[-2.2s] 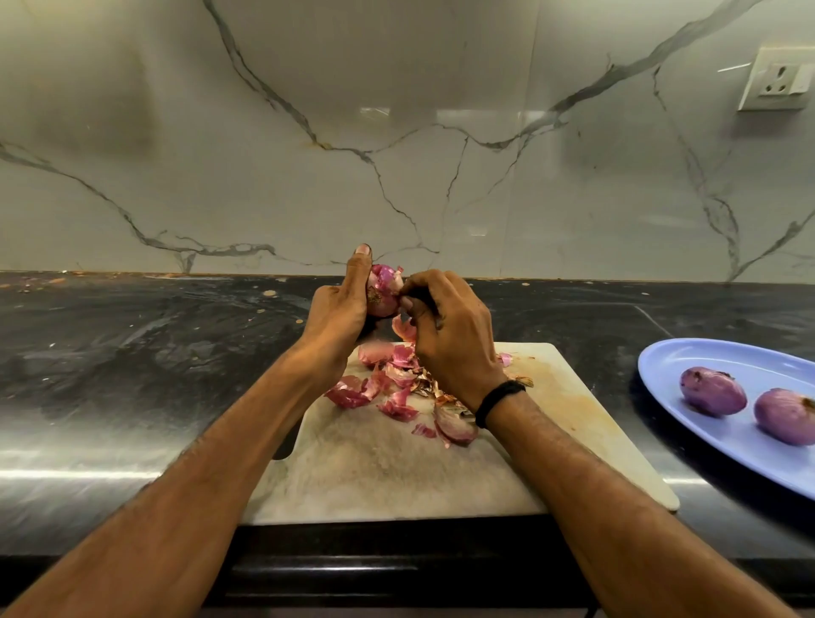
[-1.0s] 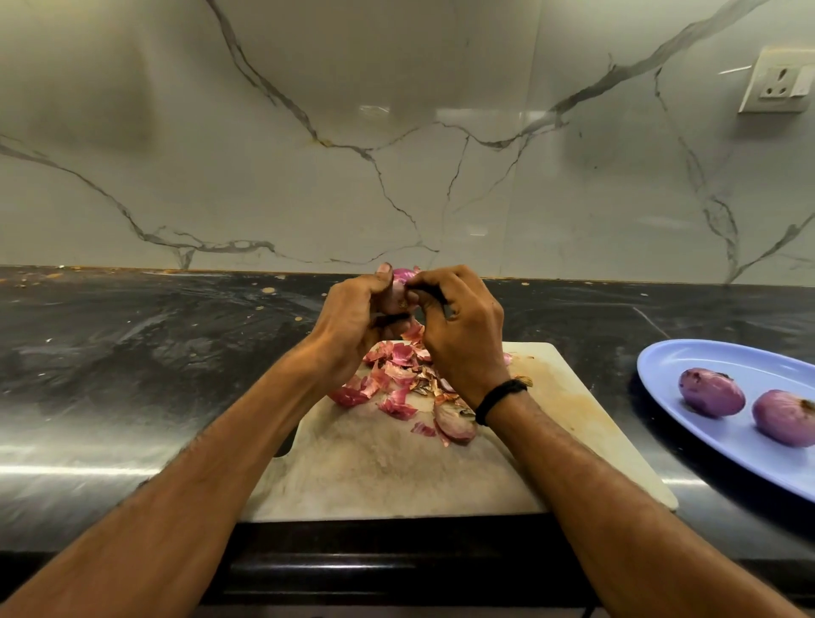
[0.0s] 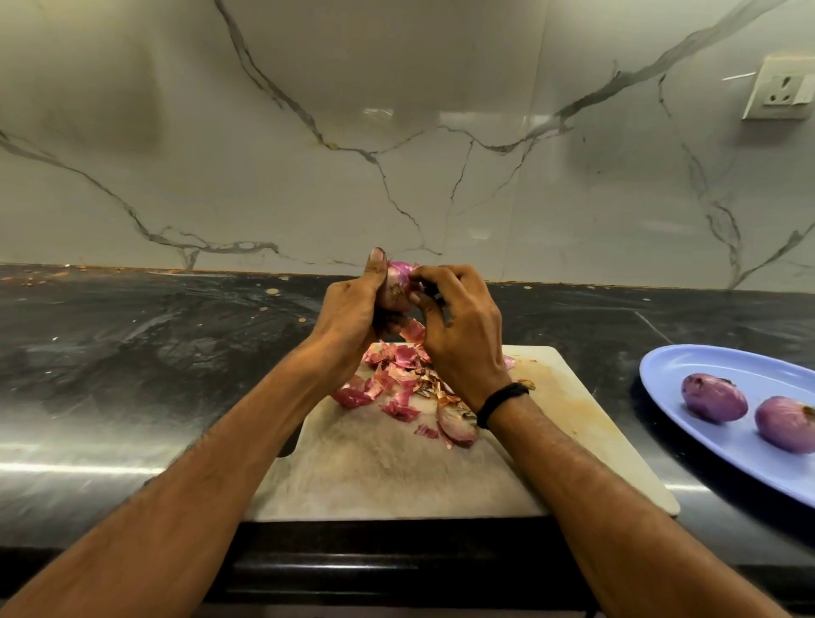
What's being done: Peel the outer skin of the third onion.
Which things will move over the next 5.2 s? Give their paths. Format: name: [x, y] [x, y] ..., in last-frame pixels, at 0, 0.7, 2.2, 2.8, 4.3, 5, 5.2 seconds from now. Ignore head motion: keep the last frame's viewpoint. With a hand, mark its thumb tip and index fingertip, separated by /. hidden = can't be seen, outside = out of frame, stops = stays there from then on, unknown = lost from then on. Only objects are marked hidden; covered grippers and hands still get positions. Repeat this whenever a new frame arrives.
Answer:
left hand: [378, 251]/[405, 289] [377, 246]/[385, 298] [390, 253]/[400, 302] [369, 244]/[384, 287] [384, 254]/[400, 277] stops
right hand: [426, 298]/[424, 273] [403, 310]/[405, 283] [436, 290]/[429, 282] [428, 295]/[424, 273] [421, 292]/[423, 278] [419, 295]/[417, 283] [421, 299]/[415, 289]

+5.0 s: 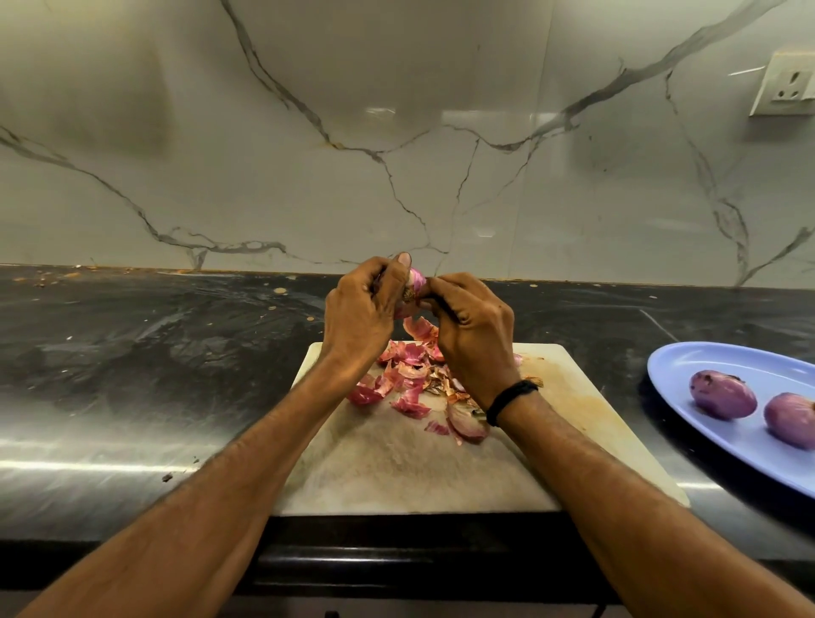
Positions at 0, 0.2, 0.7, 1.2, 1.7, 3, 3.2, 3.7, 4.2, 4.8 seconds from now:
left hand: [401, 257]/[402, 272] [397, 253]/[404, 274] [396, 258]/[411, 260] [399, 256]/[418, 276] [401, 260]/[421, 299] [387, 249]/[411, 275] [382, 246]/[406, 290] [385, 252]/[409, 281] [392, 256]/[416, 283] [395, 274]/[403, 255]
right hand: [429, 293]/[426, 281] [430, 297]/[424, 287] [437, 285]/[441, 270] [444, 284]/[440, 274] [448, 292]/[442, 287] [440, 287]/[437, 279] [441, 292]/[439, 285] [431, 292]/[431, 272] [433, 302]/[426, 295] [441, 279]/[441, 272]

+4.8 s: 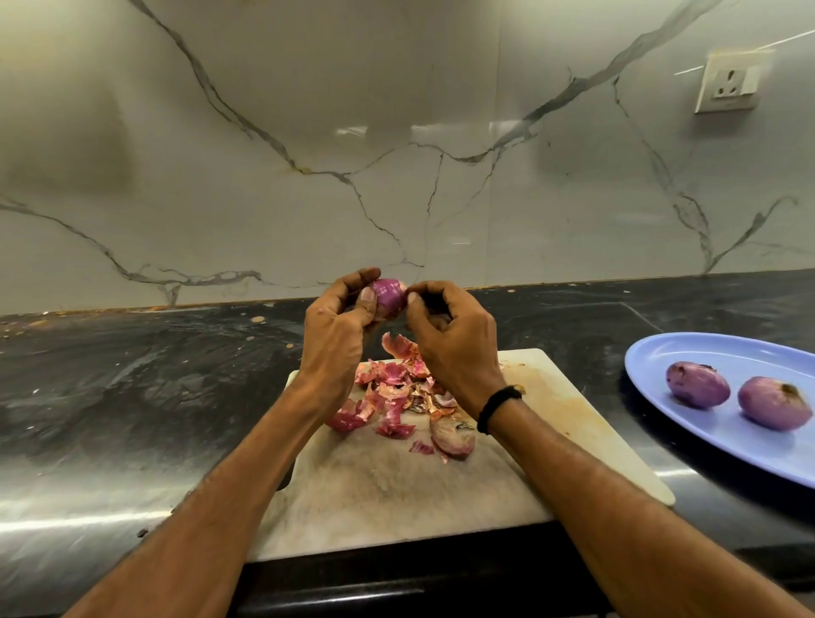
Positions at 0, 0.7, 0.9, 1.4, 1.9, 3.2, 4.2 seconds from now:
red onion: [387, 298] [385, 303] [388, 305] [399, 312] [388, 308] [386, 306] [382, 303]
left hand: [367, 296]/[374, 276] [391, 310]/[392, 275] [391, 312]/[393, 279] [399, 322]/[405, 290] [391, 314]/[395, 283] [384, 309]/[391, 281] [401, 315]/[386, 279]

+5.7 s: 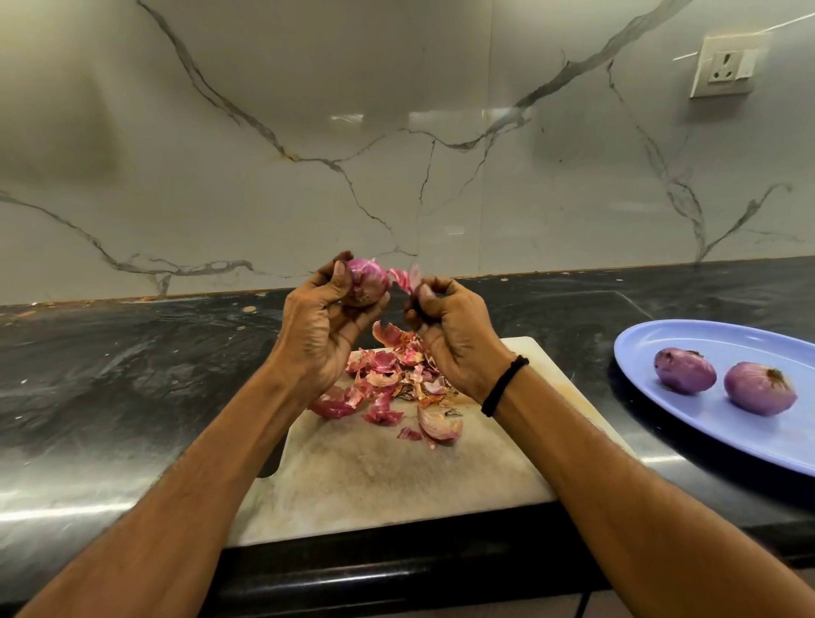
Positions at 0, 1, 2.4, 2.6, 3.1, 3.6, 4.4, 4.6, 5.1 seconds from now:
red onion: [365, 282] [380, 301] [379, 298] [377, 297] [367, 292] [380, 301] [376, 299] [370, 293] [377, 297]
left hand: [349, 272]/[360, 263] [367, 280]/[385, 280] [367, 288]/[382, 282] [357, 282]/[379, 289] [342, 273]/[364, 277] [371, 279]/[383, 281] [361, 273]/[378, 298] [351, 269]/[375, 285] [365, 273]/[380, 282]
right hand: [419, 296]/[418, 282] [379, 314]/[398, 293] [396, 303]/[394, 294] [409, 300]/[397, 298] [380, 316]/[396, 274] [381, 322]/[396, 287] [391, 324]/[394, 316] [388, 316]/[396, 304] [393, 304]/[393, 292]

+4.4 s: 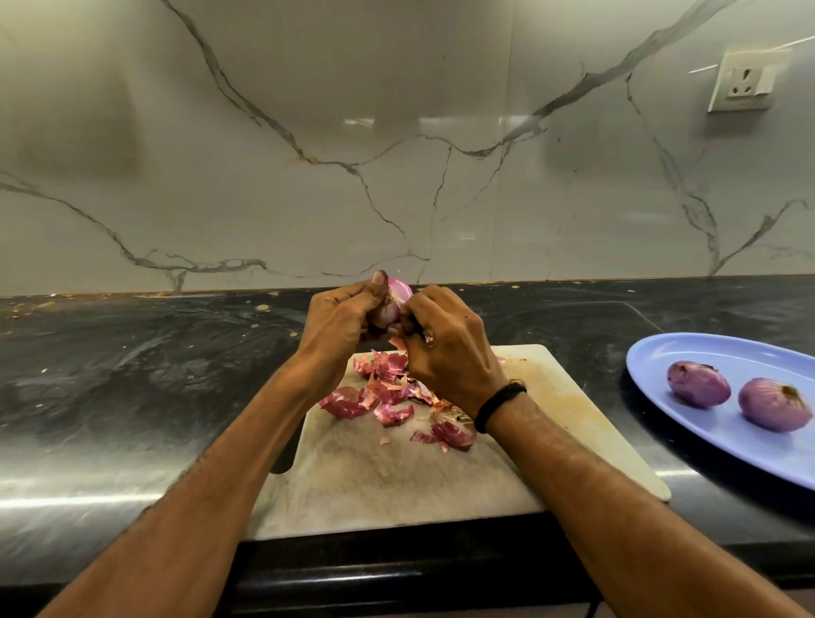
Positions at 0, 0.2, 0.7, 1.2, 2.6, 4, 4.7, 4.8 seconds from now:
left hand: [379, 276]/[394, 301] [369, 271]/[391, 288] [384, 276]/[397, 285] [349, 285]/[377, 278] [365, 276]/[385, 295] [374, 277]/[387, 299] [390, 289]/[397, 306] [389, 294]/[396, 307]
right hand: [407, 327]/[410, 319] [404, 319]/[412, 308] [411, 308]/[410, 296] [403, 317]/[412, 272] [395, 321]/[405, 291] [409, 309]/[409, 287] [435, 306]/[421, 302] [437, 310]/[422, 303]

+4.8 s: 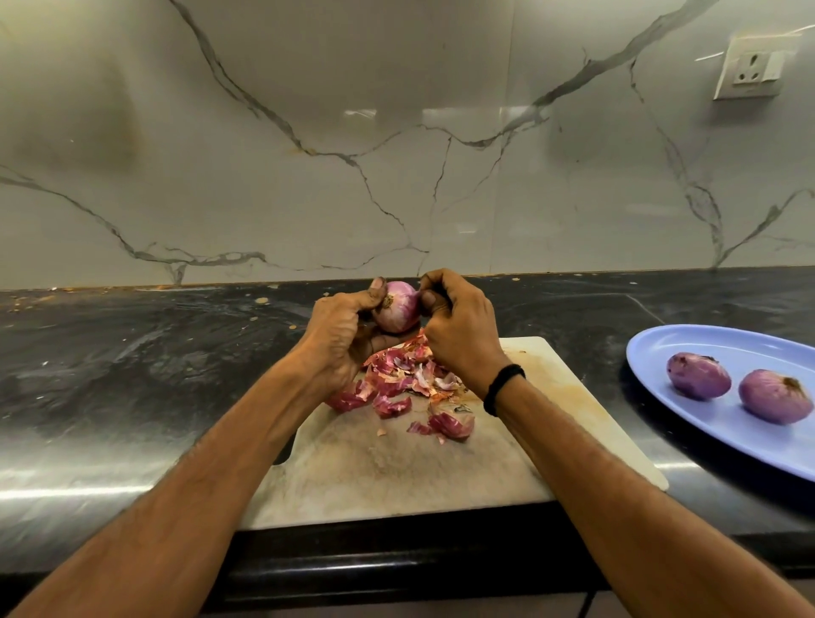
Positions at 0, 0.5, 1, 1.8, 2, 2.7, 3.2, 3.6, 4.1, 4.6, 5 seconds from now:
red onion: [396, 307] [350, 285] [384, 294] [394, 310] [394, 312] [395, 315] [374, 286] [385, 295] stops
left hand: [386, 286]/[394, 299] [335, 268]/[340, 276] [370, 270]/[376, 278] [395, 284]/[388, 285] [397, 287]/[390, 289] [392, 285]/[390, 295] [361, 263]/[371, 279] [374, 267]/[381, 285] [374, 266]/[381, 281] [376, 266]/[372, 277] [369, 263]/[366, 271]
right hand: [435, 302]/[419, 295] [410, 313]/[414, 307] [398, 302]/[408, 274] [399, 326]/[413, 304] [401, 326]/[412, 304] [422, 307]/[409, 305] [402, 312]/[410, 295] [419, 290]/[417, 284] [414, 295]/[414, 287] [411, 293]/[410, 285] [407, 294]/[408, 287]

